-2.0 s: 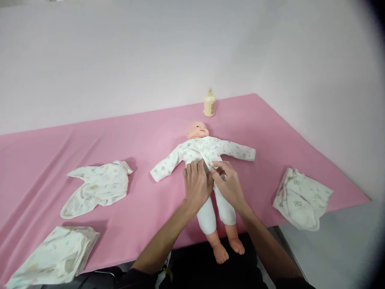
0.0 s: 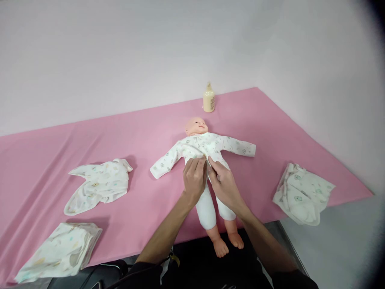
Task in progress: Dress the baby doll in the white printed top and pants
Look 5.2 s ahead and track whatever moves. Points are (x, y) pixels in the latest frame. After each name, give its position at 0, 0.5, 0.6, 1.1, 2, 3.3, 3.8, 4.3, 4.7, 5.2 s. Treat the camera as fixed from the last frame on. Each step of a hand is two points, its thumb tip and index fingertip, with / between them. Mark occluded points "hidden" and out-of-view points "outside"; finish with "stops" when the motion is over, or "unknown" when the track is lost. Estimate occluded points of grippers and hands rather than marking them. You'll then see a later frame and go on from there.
white printed baby top: (203, 149) (203, 149) (203, 149) (203, 149) (203, 149) (206, 159) stops
white printed baby pants: (303, 194) (303, 194) (303, 194) (303, 194) (303, 194) (303, 194) (303, 194) (302, 187) (306, 184) outside
left hand: (204, 163)/(207, 160) (204, 164)/(207, 162) (203, 164)/(207, 164) (203, 164)/(207, 161) (203, 158)/(205, 165) (196, 198)/(197, 195) (172, 207)/(173, 202) (166, 212)/(165, 208) (168, 210)/(165, 206) (208, 247)/(211, 230)
right hand: (211, 168)/(203, 158) (207, 175)/(203, 157) (207, 175)/(203, 158) (209, 171)/(201, 158) (208, 174)/(203, 157) (237, 189)/(232, 183) unknown

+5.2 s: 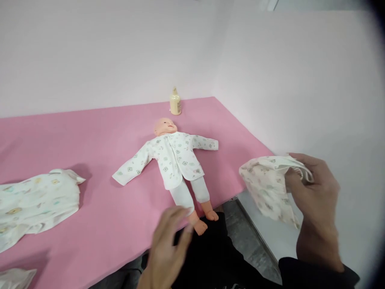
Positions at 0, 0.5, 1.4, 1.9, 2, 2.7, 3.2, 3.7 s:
white printed baby pants: (271, 185) hidden hidden hidden hidden hidden (192, 184) (179, 227)
left hand: (189, 225)/(190, 211) (279, 269)/(266, 240) outside outside outside outside/(192, 244) (160, 151)/(149, 139) (163, 183)/(157, 172)
right hand: (288, 169)/(287, 156) (279, 224)/(270, 205) outside (293, 271)/(284, 263) (293, 270)/(290, 268) (311, 250)/(309, 247) (214, 135)/(215, 138) (171, 198)/(173, 187)

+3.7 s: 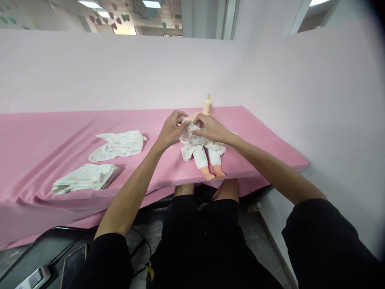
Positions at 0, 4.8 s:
left hand: (190, 120)/(188, 116) (185, 125)/(186, 126)

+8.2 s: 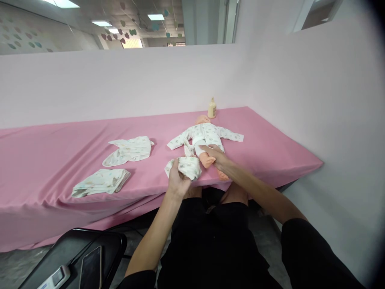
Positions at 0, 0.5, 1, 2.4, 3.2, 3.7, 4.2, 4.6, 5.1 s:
white printed baby pants: (187, 167) (196, 175) (197, 174) (194, 172) (195, 173) (196, 172) (194, 170) (191, 166) (190, 164)
left hand: (177, 158)/(183, 153) (186, 161)/(193, 158) (187, 157)/(196, 159) (195, 155)/(199, 163) (193, 156)/(198, 157) (194, 157)/(197, 155) (195, 159)/(197, 158) (199, 159)/(199, 162) (187, 169)/(190, 165)

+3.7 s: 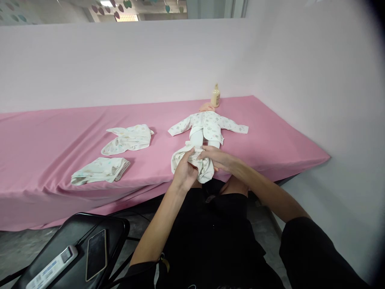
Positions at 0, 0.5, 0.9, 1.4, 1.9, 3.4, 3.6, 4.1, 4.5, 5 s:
white printed baby pants: (197, 163) (196, 161) (193, 156) (192, 154) (197, 157) (203, 165) (202, 166) (202, 168) (216, 182) (199, 174)
left hand: (196, 148)/(200, 146) (197, 149)/(199, 149) (201, 150)/(201, 153) (189, 160)/(191, 156) (194, 166)/(183, 141) (189, 160)/(189, 143) (188, 159)/(187, 143) (185, 158)/(183, 141) (186, 159)/(183, 142) (188, 163)/(184, 142)
right hand: (198, 160)/(197, 156) (201, 156)/(200, 156) (199, 151)/(200, 150) (200, 149)/(200, 148) (197, 149)/(197, 146) (218, 167)/(223, 169) (212, 184)/(217, 169) (220, 180)/(219, 183) (234, 175)/(240, 182) (206, 180)/(207, 178)

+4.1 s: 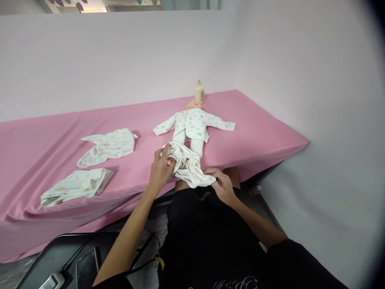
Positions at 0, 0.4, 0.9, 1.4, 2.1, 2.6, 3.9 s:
white printed baby pants: (191, 169) (206, 181) (188, 176) (195, 174) (190, 169) (190, 167) (193, 160)
left hand: (173, 160)/(168, 143) (173, 161)/(168, 144) (176, 165)/(170, 144) (190, 162)/(194, 154) (190, 154)/(191, 156) (187, 147)/(187, 147) (195, 139)/(192, 146)
right hand: (209, 179)/(210, 182) (223, 172)/(229, 178) (197, 181)/(198, 178) (199, 168)/(207, 175) (195, 172)/(190, 164) (196, 153)/(193, 155) (193, 145)/(192, 144)

